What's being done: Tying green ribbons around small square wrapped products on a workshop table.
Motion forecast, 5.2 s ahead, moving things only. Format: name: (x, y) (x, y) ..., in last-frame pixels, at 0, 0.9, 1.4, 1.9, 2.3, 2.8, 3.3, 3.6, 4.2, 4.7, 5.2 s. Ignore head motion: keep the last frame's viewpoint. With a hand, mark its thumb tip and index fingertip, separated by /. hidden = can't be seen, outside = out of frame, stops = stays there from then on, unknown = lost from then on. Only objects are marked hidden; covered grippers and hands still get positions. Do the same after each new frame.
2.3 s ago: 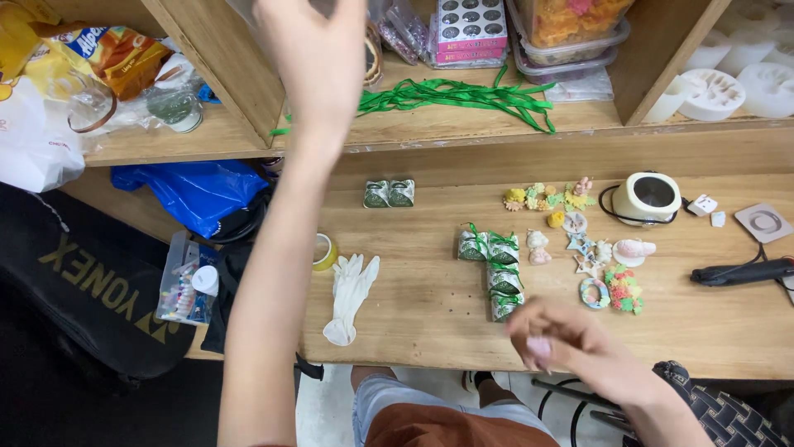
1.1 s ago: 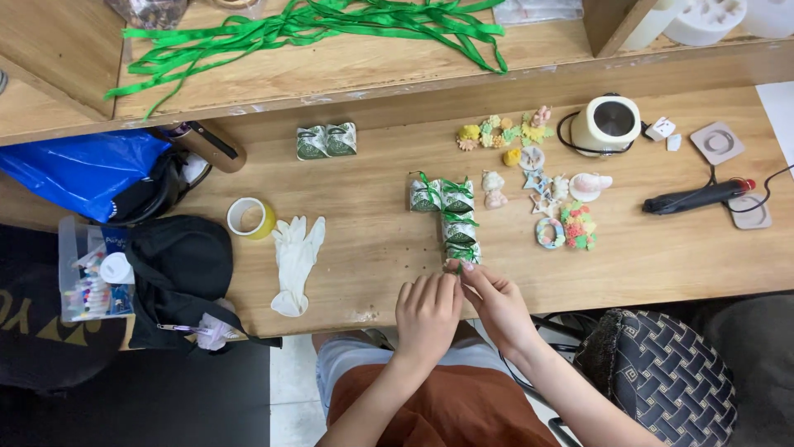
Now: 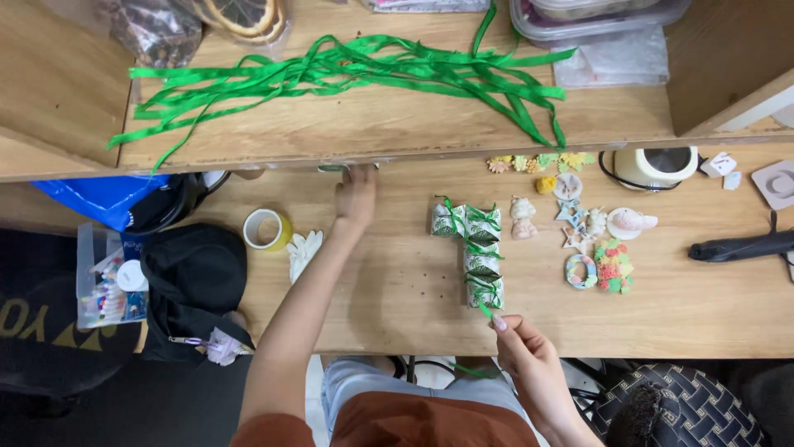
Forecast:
small green-and-white leaf-print gift box: (365, 165) (376, 209) (409, 342) (409, 325) (408, 326) (408, 328) (409, 326) (411, 333) (403, 333) (415, 334) (415, 334)
green satin ribbon: (488, 313) (467, 331) (430, 331) (423, 324) (424, 321) (428, 316) (422, 315) (426, 322) (398, 319) (407, 317) (410, 314)
left hand: (368, 189)/(368, 169) (381, 208)/(372, 207) (408, 334)/(397, 342) (415, 325)/(403, 320) (409, 338)/(399, 313) (408, 334)/(403, 313) (409, 330)/(405, 320) (410, 333)/(405, 317) (384, 319)/(380, 319) (367, 322)/(358, 314) (393, 306)/(393, 306)
right hand: (503, 325)/(491, 332) (481, 345)/(478, 350) (442, 336)/(439, 333) (434, 325)/(432, 319) (433, 320)/(431, 313) (427, 318)/(427, 313) (422, 318)/(422, 311) (420, 321)/(424, 312) (418, 323)/(420, 314) (436, 321)/(437, 313) (433, 327)/(431, 317)

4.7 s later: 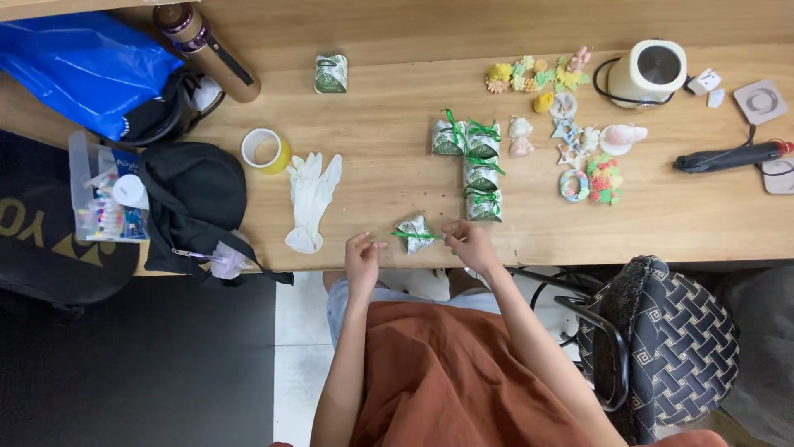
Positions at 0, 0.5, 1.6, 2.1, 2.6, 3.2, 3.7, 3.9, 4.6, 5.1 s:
green satin ribbon: (416, 235) (418, 234) (417, 215) (430, 217) (430, 235) (444, 240) (441, 247) (439, 249) (429, 231) (431, 230)
left hand: (376, 243)/(367, 236) (401, 230)/(400, 231) (411, 217)/(414, 211) (427, 232)/(429, 221) (422, 241)/(426, 234) (436, 246)/(437, 243) (429, 256)/(438, 245) (429, 258)/(438, 249) (383, 229)/(389, 228) (398, 228)/(380, 214)
right hand: (445, 237)/(445, 231) (442, 242)/(439, 234) (440, 221)/(440, 208) (443, 212)/(448, 205) (442, 230)/(438, 232) (461, 225)/(454, 232) (434, 230)/(429, 237) (432, 230)/(428, 239) (474, 220)/(475, 227) (472, 222)/(464, 221)

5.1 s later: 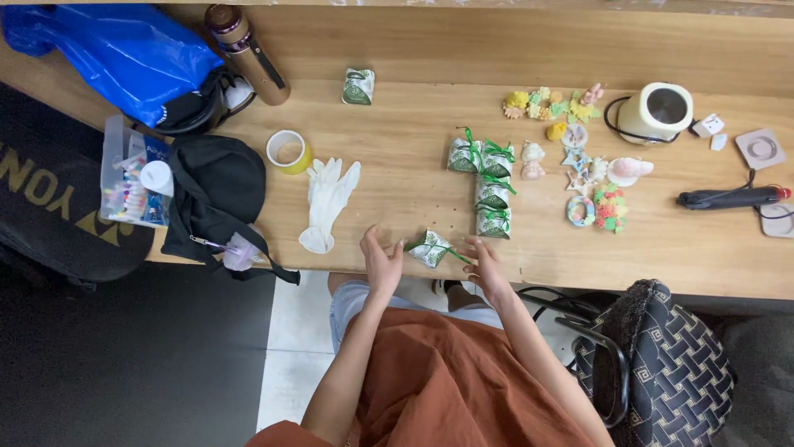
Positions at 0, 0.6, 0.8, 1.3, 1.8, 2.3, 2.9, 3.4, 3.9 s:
left hand: (402, 243)/(386, 228) (423, 260)/(420, 251) (423, 255)/(419, 258) (417, 253)/(416, 258) (414, 239)/(416, 244) (413, 239)/(420, 235) (413, 245)/(406, 241) (417, 249)/(420, 241) (427, 250)/(427, 241)
right hand: (474, 243)/(467, 241) (438, 261)/(443, 251) (434, 261)/(440, 254) (442, 251)/(446, 247) (434, 250)/(435, 246) stops

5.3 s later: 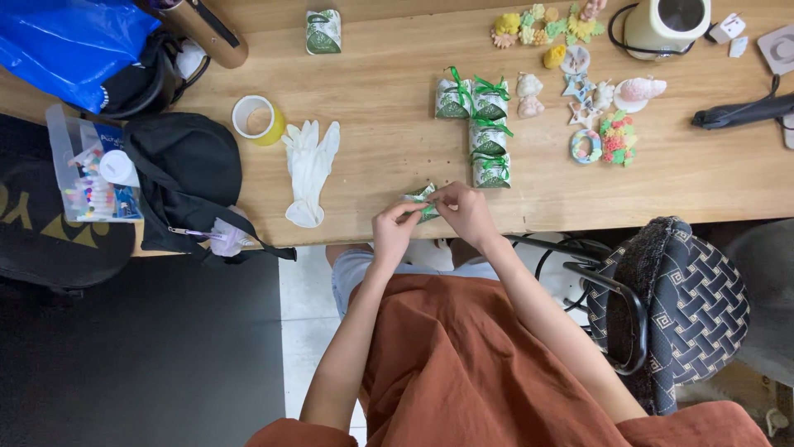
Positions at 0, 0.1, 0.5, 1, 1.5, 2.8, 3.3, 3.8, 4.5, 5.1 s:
small green-and-white leaf-print gift box: (424, 204) (424, 206) (419, 208) (418, 209) (420, 216) (433, 232) (430, 219) stops
green satin ribbon: (423, 202) (422, 204) (421, 205) (414, 206) (416, 208) (434, 228) (432, 216) (419, 211) (427, 213) (427, 203)
left hand: (420, 212)/(423, 205) (418, 213)/(421, 205) (413, 210)/(415, 201) (419, 213)/(418, 200) (418, 214)/(420, 205) (429, 232)/(432, 225) (429, 220)/(434, 214) (423, 211)/(422, 205) (424, 214)/(420, 214) (427, 210)/(419, 205)
right hand: (438, 205)/(428, 195) (439, 204)/(431, 196) (434, 202)/(436, 206) (429, 205)/(431, 203) (428, 211)/(429, 209) (430, 219)/(434, 220) (436, 209)/(432, 204) (438, 208)/(433, 203) (437, 204)/(433, 200) (437, 202)/(435, 197)

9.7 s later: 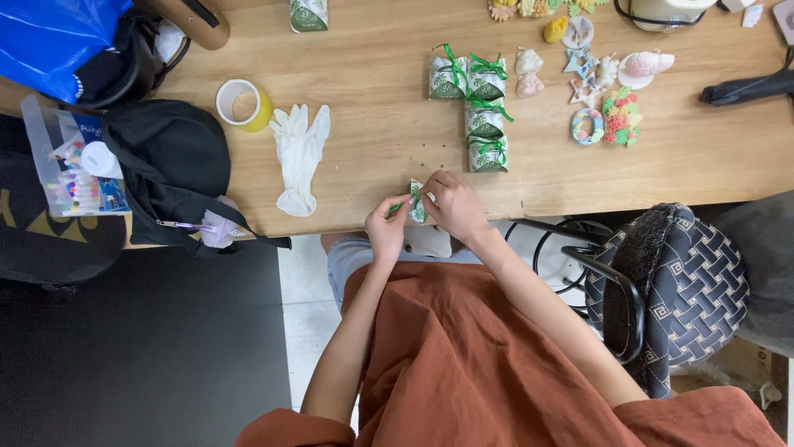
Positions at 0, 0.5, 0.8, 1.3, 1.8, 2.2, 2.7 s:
small green-and-white leaf-print gift box: (417, 202) (416, 202) (416, 201) (415, 199) (436, 122) (440, 114) (437, 122)
green satin ribbon: (409, 201) (411, 202) (411, 199) (409, 198) (430, 114) (438, 105) (434, 114)
left hand: (407, 201)/(408, 195) (396, 204)/(397, 202) (401, 215)/(382, 199) (427, 218)/(394, 189) (429, 143)/(416, 100) (441, 137)/(403, 99) (441, 144)/(415, 103)
right hand: (424, 198)/(425, 192) (432, 205)/(435, 201) (439, 212)/(445, 193) (457, 235)/(461, 217) (499, 245)/(502, 217) (486, 237)/(487, 209) (493, 240)/(494, 214)

